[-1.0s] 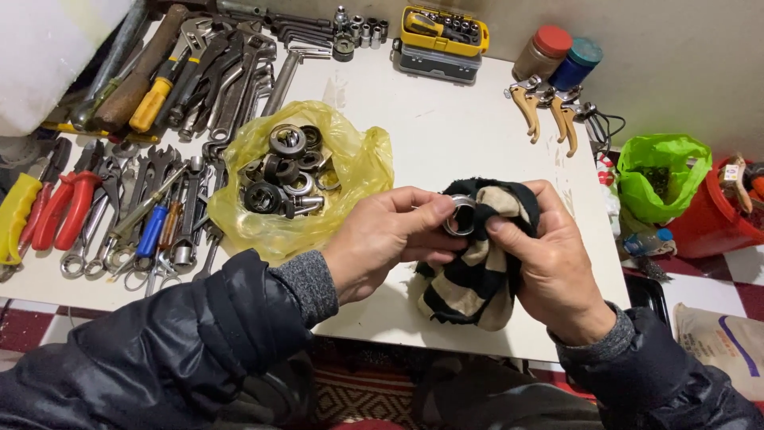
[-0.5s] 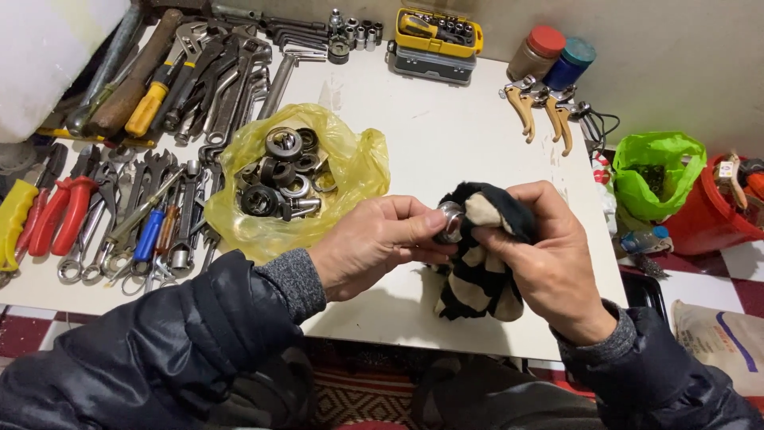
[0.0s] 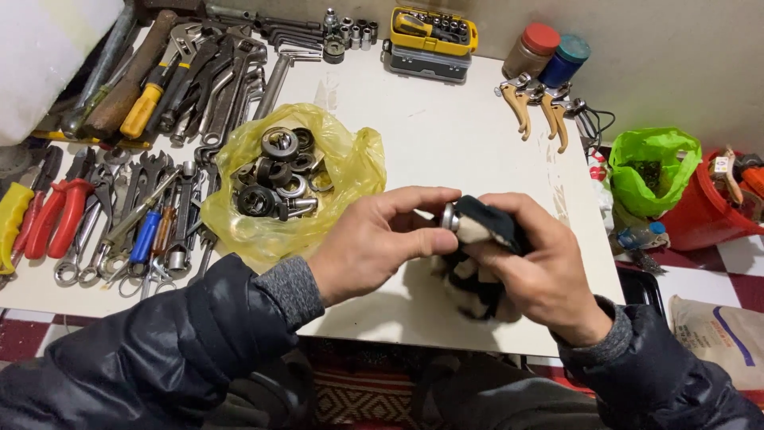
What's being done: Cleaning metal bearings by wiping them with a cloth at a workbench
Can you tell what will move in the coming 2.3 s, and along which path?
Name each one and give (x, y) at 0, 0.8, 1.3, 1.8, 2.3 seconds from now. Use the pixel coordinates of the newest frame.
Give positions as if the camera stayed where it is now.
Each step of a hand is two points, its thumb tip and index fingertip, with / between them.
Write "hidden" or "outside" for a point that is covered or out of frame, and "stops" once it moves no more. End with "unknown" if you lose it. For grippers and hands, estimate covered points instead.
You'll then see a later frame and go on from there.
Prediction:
silver metal bearing ring: (449, 219) (455, 231) (455, 235) (457, 233) (432, 213)
black and beige striped cloth: (480, 254) (474, 277) (473, 285) (482, 291) (475, 263)
left hand: (452, 241)/(454, 194) (464, 246)/(463, 207) (463, 238)/(459, 232) (467, 254)/(472, 206) (422, 199)/(440, 192)
right hand: (470, 245)/(476, 205) (479, 256)/(463, 228) (471, 256)/(459, 234) (473, 244)/(461, 222) (487, 222)/(481, 202)

